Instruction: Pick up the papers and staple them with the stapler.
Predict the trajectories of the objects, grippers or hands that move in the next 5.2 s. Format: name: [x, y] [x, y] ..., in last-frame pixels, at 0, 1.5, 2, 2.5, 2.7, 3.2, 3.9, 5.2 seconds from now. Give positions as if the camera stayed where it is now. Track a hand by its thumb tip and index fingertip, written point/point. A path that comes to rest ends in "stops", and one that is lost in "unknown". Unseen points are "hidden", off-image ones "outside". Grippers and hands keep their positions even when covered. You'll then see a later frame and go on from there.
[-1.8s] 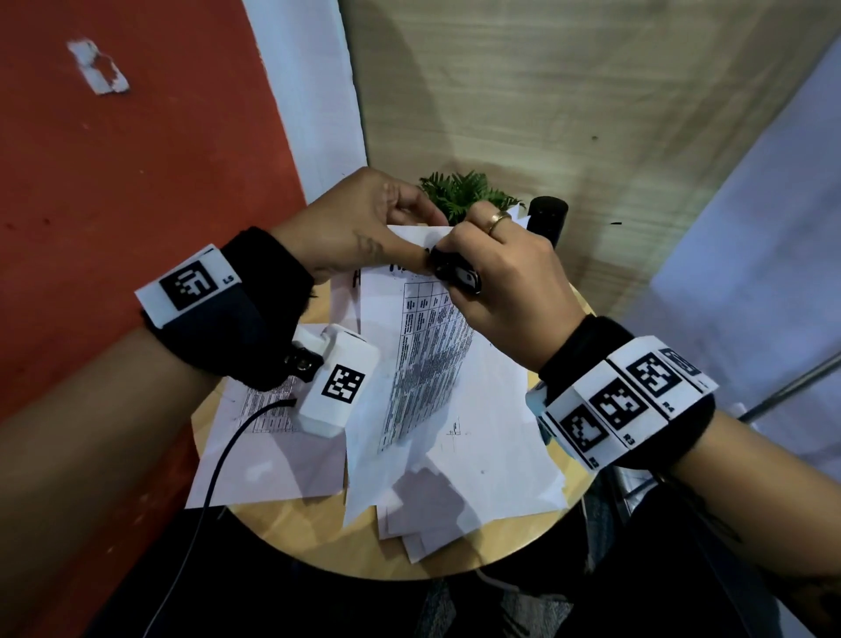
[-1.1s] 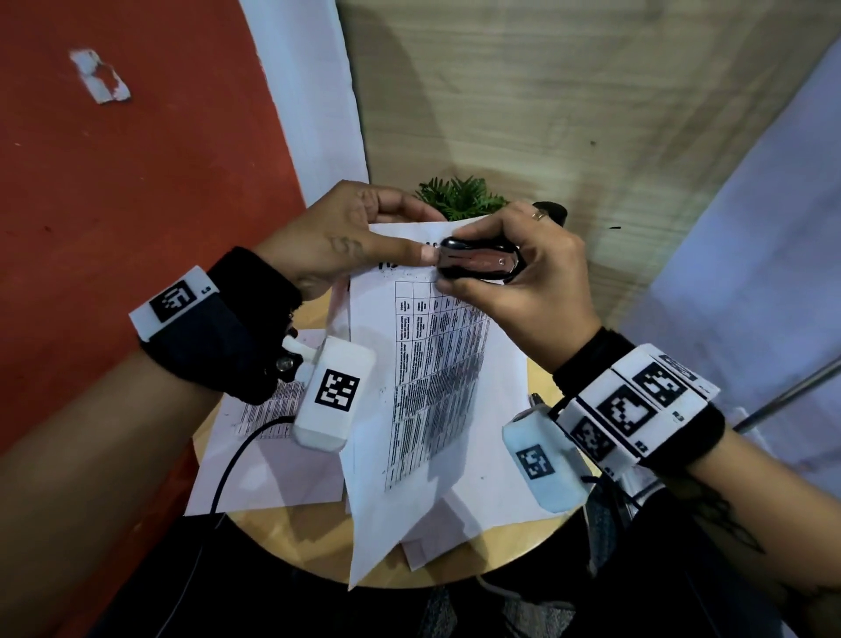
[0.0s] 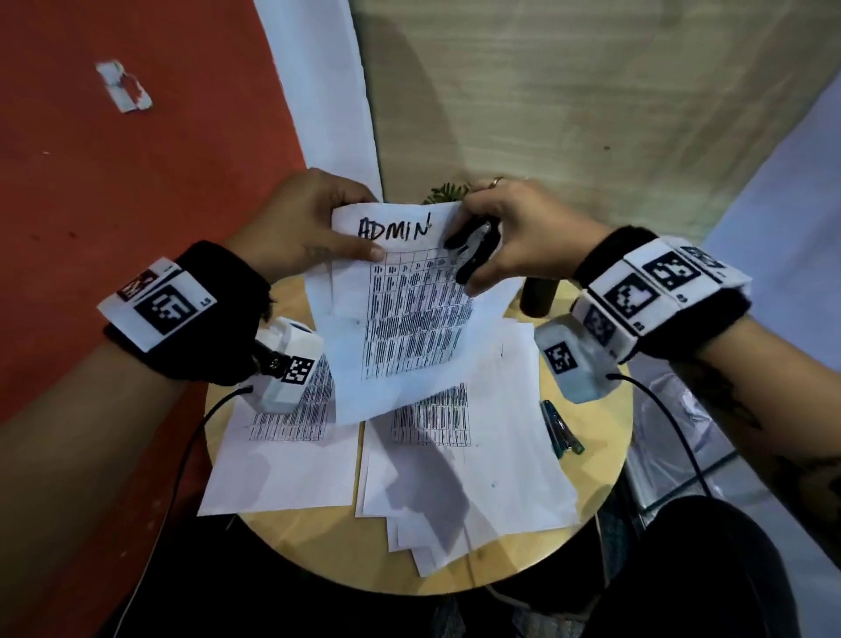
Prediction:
small black stapler: [476, 246] [449, 249] [456, 249] [469, 239] [472, 241] [482, 232] [495, 254] [466, 328]
printed ADMIN paper set: [407, 309] [405, 386] [397, 374] [432, 376] [417, 389] [442, 367] [422, 368] [315, 359]
left hand: [403, 259]/[385, 236] [449, 239]/[439, 233] [443, 253]/[440, 233] [427, 244]/[444, 235] [431, 241]/[443, 230] [447, 232]/[450, 219] [422, 227]/[433, 223] [297, 331]/[297, 303]
right hand: [460, 288]/[444, 240] [434, 260]/[433, 221] [432, 260]/[437, 229] [424, 267]/[443, 219] [427, 269]/[446, 222] [431, 256]/[461, 226] [449, 273]/[475, 245] [459, 319]/[464, 327]

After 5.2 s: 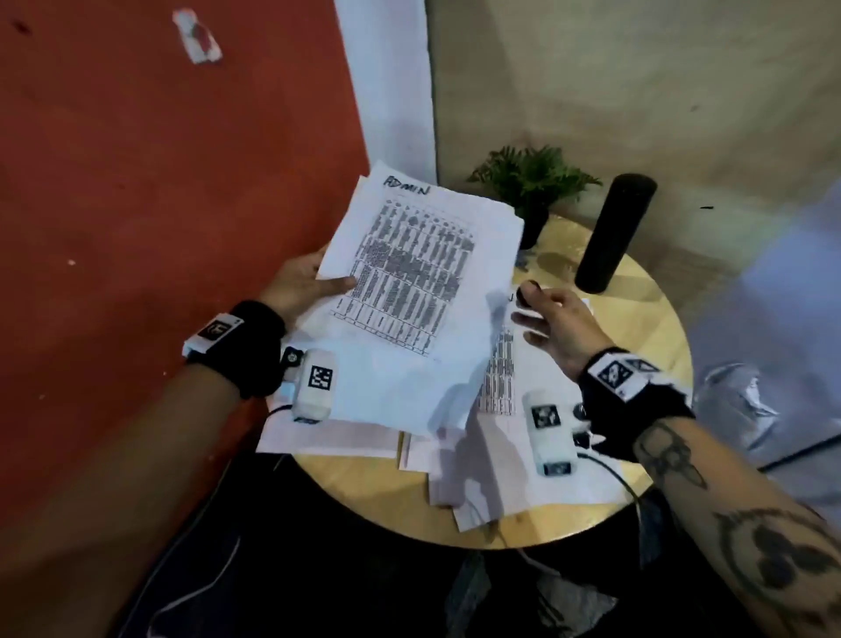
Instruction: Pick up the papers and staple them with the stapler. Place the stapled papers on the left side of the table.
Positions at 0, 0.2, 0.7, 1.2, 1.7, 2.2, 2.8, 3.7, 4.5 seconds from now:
small black stapler: [527, 295] [523, 393] [524, 429] [521, 429] [519, 428] [516, 430] [583, 298] [671, 189] [634, 300]
printed ADMIN paper set: [405, 300] [340, 337] [346, 355] [363, 355] stops
printed ADMIN paper set: [499, 395] [499, 395] [499, 395] [499, 395] [499, 395] [483, 368] [500, 317] [586, 139] [555, 304]
left hand: [357, 286]/[357, 260] [300, 327]/[295, 316] [303, 349]/[279, 340] [446, 352]/[409, 336] [439, 354]/[421, 324] [444, 351]/[430, 345] [444, 305]/[442, 290] [445, 164]/[458, 147] [500, 232]/[502, 215]
right hand: [521, 285]/[526, 294] [505, 385]/[522, 394] [504, 424]/[525, 433] [504, 422]/[524, 430] [502, 422]/[522, 430] [503, 422]/[523, 428] [573, 308]/[586, 293] [661, 234]/[652, 182] [655, 319]/[630, 283]

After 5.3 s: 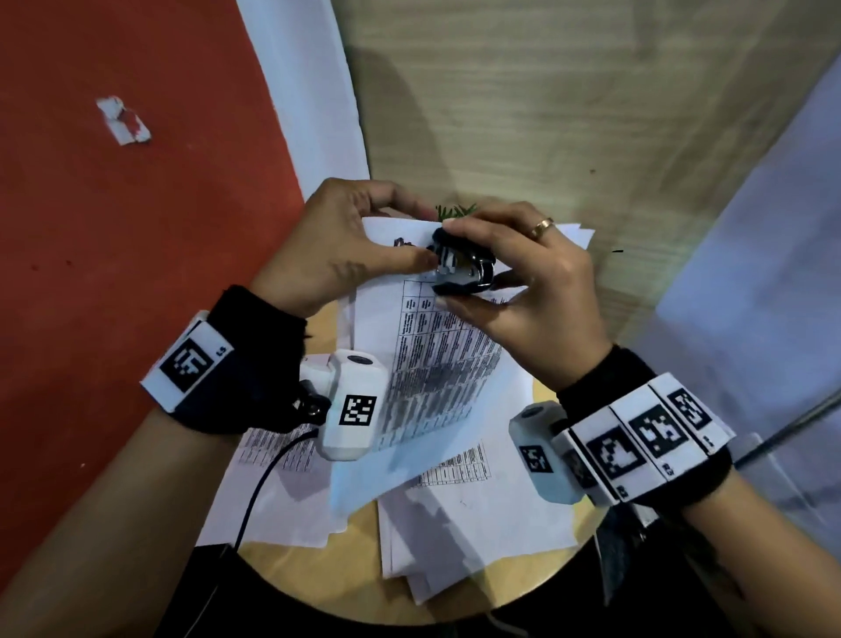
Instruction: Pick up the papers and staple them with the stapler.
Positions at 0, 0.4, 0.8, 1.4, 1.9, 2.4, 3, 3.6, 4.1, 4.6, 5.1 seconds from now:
small black stapler: [463, 263] [470, 263] [472, 271] [533, 230] [490, 263] [432, 278] [484, 244] [458, 239] [447, 237] [496, 234] [509, 214]
printed ADMIN paper set: [434, 362] [444, 371] [430, 366] [452, 353] [437, 350] [439, 344] [425, 327] [405, 320] [425, 323] [421, 346] [408, 344]
left hand: [440, 259]/[437, 217] [453, 261]/[453, 219] [448, 272]/[452, 226] [438, 264]/[428, 233] [449, 261]/[432, 226] [423, 249]/[415, 235] [410, 240]/[393, 223] [404, 248]/[401, 235] [428, 235]/[424, 214] [412, 237]/[411, 248] [429, 255]/[429, 256]
right hand: [439, 291]/[448, 224] [445, 284]/[449, 225] [441, 276]/[448, 244] [479, 256]/[510, 223] [442, 263]/[445, 267] [423, 259]/[426, 256] [446, 257]/[453, 270] [439, 239]/[423, 204] [434, 235]/[434, 224] [458, 254]/[480, 221] [475, 200]/[483, 207]

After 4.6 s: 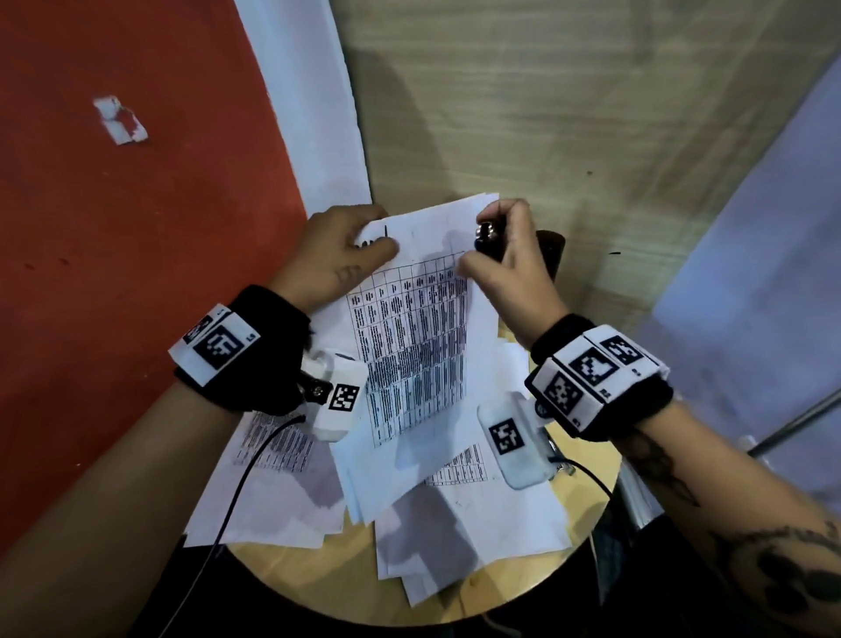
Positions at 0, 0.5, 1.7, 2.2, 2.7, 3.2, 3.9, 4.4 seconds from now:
small black stapler: [490, 237] [503, 217] [444, 262] [439, 265] [427, 272] [430, 272] [433, 269] [466, 273]
printed ADMIN paper set: [414, 349] [402, 347] [402, 364] [400, 366] [398, 379] [389, 372] [407, 377] [398, 347]
left hand: [407, 239]/[406, 250] [424, 258]/[423, 258] [422, 262]/[410, 269] [427, 262]/[413, 262] [423, 258]/[417, 263] [414, 270]/[413, 260] [408, 267]/[412, 265] [403, 254]/[402, 260]
right hand: [452, 257]/[474, 224] [469, 203]/[477, 210] [436, 289]/[428, 240] [410, 289]/[420, 231] [415, 281]/[409, 241] [408, 268]/[408, 249] [408, 279]/[414, 245] [438, 256]/[454, 259]

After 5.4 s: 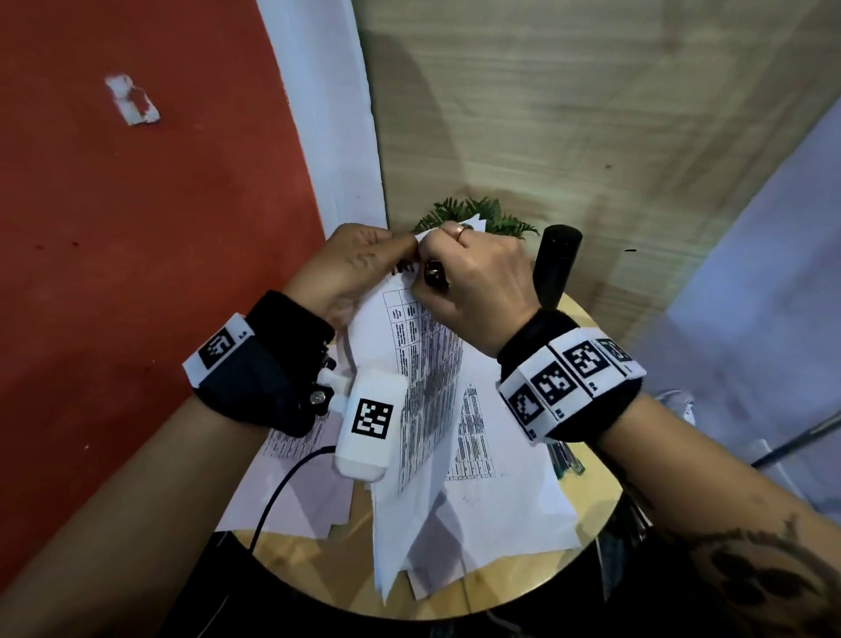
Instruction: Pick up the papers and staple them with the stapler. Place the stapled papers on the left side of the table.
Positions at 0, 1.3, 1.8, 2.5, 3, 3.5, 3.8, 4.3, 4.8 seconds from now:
small black stapler: [435, 275] [459, 338] [417, 354] [503, 487] [494, 489] [498, 487] [509, 472] [551, 382] [556, 364]
printed ADMIN paper set: [418, 388] [329, 317] [306, 376] [290, 432] [295, 442] stops
printed ADMIN paper set: [467, 460] [467, 460] [467, 460] [467, 460] [467, 460] [446, 451] [450, 436] [460, 403] [473, 400]
left hand: [420, 249]/[420, 265] [315, 173]/[324, 159] [267, 362]/[256, 335] [290, 411]/[262, 380] [406, 399]/[382, 396] [414, 418]/[398, 423] [410, 405]/[406, 396] [408, 381]/[413, 377] [411, 379]/[415, 369]
right hand: [410, 263]/[426, 263] [430, 310]/[439, 316] [393, 329]/[404, 336] [490, 463]/[509, 465] [482, 469]/[497, 473] [484, 457]/[496, 471] [504, 443]/[498, 466] [552, 361]/[550, 363] [553, 340]/[558, 346]

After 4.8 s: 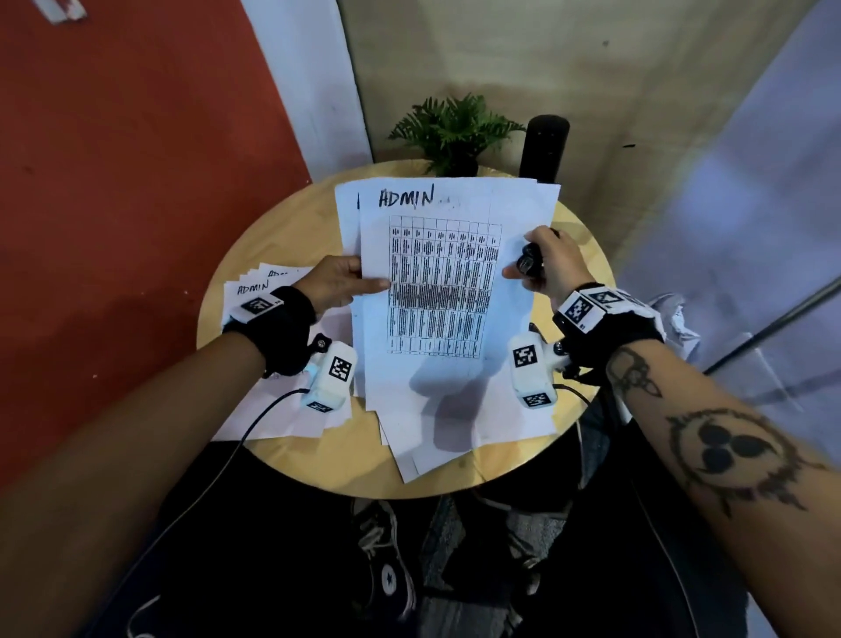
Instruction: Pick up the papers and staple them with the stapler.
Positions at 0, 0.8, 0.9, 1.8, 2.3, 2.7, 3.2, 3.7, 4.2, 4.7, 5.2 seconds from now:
small black stapler: [531, 259] [529, 218] [527, 213] [533, 205] [549, 204] [456, 138] [410, 139] [407, 141] [405, 132] [420, 130] [420, 123]
printed ADMIN paper set: [447, 300] [433, 254] [428, 243] [436, 236] [442, 219] [409, 227] [411, 224] [400, 234] [383, 239] [391, 230] [393, 234]
left hand: [386, 285]/[389, 276] [359, 195]/[347, 166] [355, 164]/[313, 129] [443, 135]/[435, 134] [380, 135]/[384, 110] [393, 145]/[387, 108] [395, 129]/[399, 94] [399, 147]/[402, 93] [383, 137]/[391, 91] [383, 146]/[385, 105] [387, 110]/[379, 89]
right hand: [528, 234]/[533, 239] [534, 195]/[531, 196] [528, 190]/[530, 192] [534, 175]/[538, 178] [558, 173]/[557, 172] [415, 152]/[441, 101] [387, 158]/[396, 98] [398, 157]/[383, 107] [396, 136]/[388, 106] [387, 149]/[394, 81] [389, 138]/[402, 98]

